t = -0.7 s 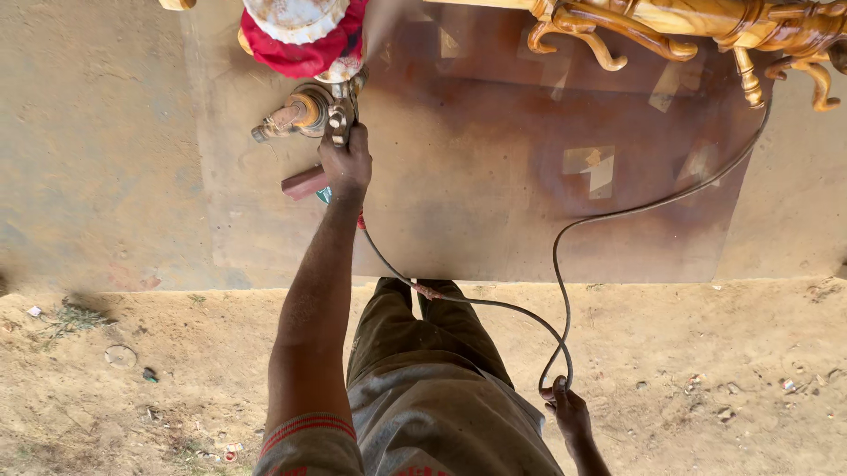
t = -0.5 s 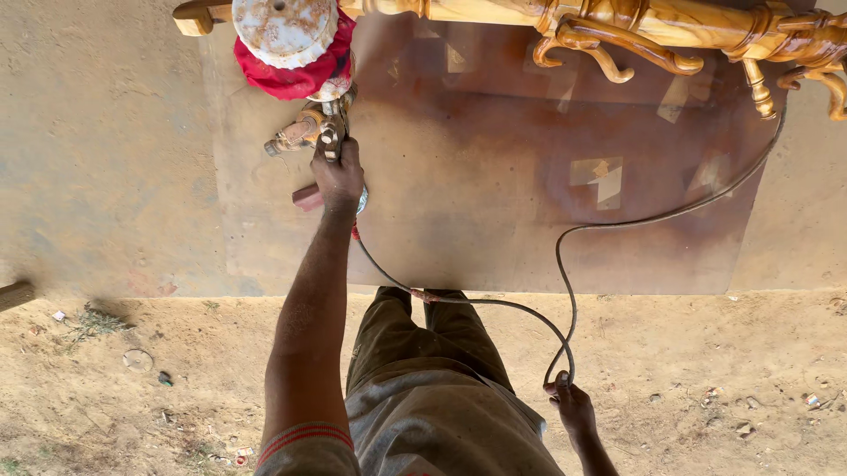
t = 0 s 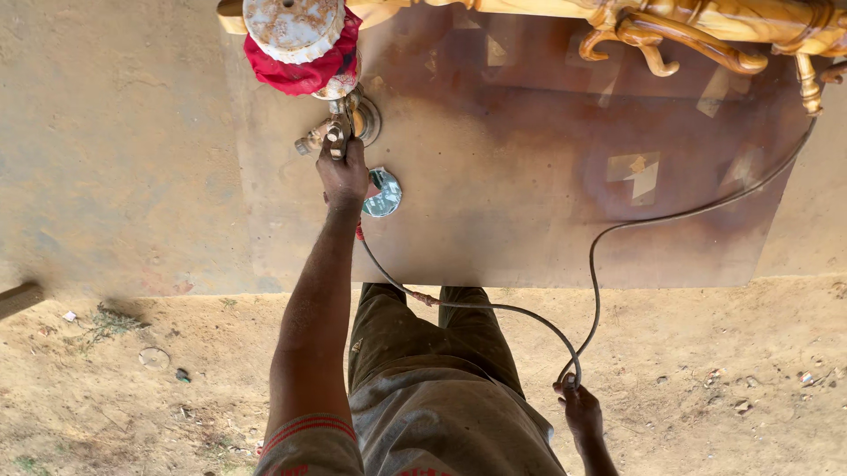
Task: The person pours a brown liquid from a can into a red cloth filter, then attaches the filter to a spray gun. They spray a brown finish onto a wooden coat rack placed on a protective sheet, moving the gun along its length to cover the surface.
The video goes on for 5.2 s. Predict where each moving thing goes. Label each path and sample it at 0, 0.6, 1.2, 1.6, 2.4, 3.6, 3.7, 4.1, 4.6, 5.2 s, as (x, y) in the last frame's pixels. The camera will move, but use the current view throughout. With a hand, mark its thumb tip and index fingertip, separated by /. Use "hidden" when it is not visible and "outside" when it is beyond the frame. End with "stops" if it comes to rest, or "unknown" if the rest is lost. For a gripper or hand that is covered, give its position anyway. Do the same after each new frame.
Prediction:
spray gun with white cup and red cloth: (318, 73) (241, 102) (316, 47) (363, 51) (506, 80) (625, 70) (605, 63) (549, 43) (577, 67) (712, 76)
dark air hose: (597, 294) (589, 277) (589, 285) (589, 298) (567, 298) (541, 300) (541, 297) (554, 290) (570, 276) (579, 279)
left hand: (351, 141)/(350, 140) (284, 166)/(285, 169) (342, 135)/(347, 143) (389, 128)/(386, 135) (490, 154)/(485, 153) (610, 94)/(596, 91) (588, 90)/(575, 87) (508, 128)/(500, 132) (556, 140)/(551, 135) (678, 165)/(674, 159)
right hand: (569, 368)/(555, 382) (555, 355)/(556, 372) (545, 361)/(558, 368) (537, 377)/(549, 384) (534, 405)/(537, 401) (510, 412)/(507, 413) (508, 408)/(510, 409) (521, 408)/(529, 403) (586, 407)/(589, 406) (680, 393)/(674, 391)

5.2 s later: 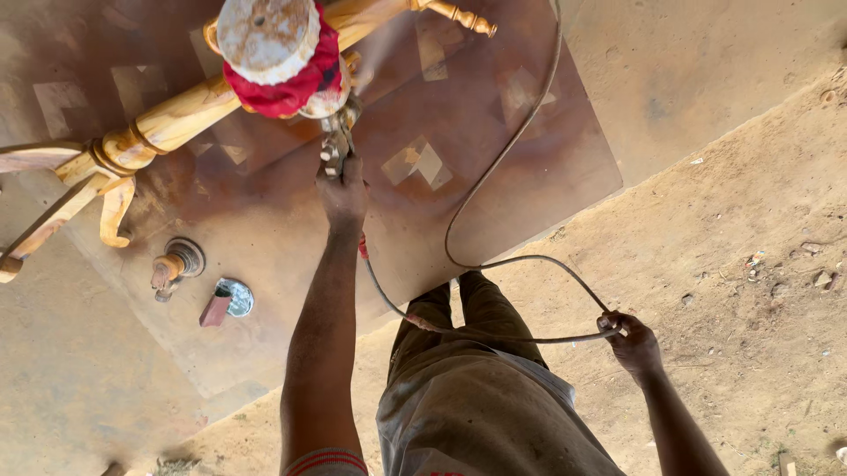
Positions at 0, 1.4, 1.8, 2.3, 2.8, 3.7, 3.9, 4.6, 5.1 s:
spray gun with white cup and red cloth: (304, 90) (424, 246) (441, 268) (432, 262) (425, 266) (393, 286) (383, 270) (374, 70) (532, 5)
dark air hose: (457, 262) (399, 192) (409, 247) (393, 236) (386, 232) (394, 201) (414, 184) (464, 255) (595, 213)
wooden coat rack: (337, 26) (337, 26) (309, 32) (315, 22) outside (350, 31) (358, 22) (428, 37) (428, 37)
left hand: (353, 161)/(355, 156) (440, 286)/(433, 279) (457, 312)/(447, 304) (450, 303)/(443, 301) (447, 304)/(442, 301) (436, 307)/(440, 307) (433, 295)/(440, 302) (428, 183)/(431, 183) (532, 114)/(523, 121)
right hand: (600, 325)/(606, 323) (514, 63)/(513, 52) (515, 23)/(507, 31) (520, 23)/(518, 28) outside (571, 10)/(573, 20) (582, 32)/(573, 44) (506, 295)/(512, 300) (652, 293)/(647, 321)

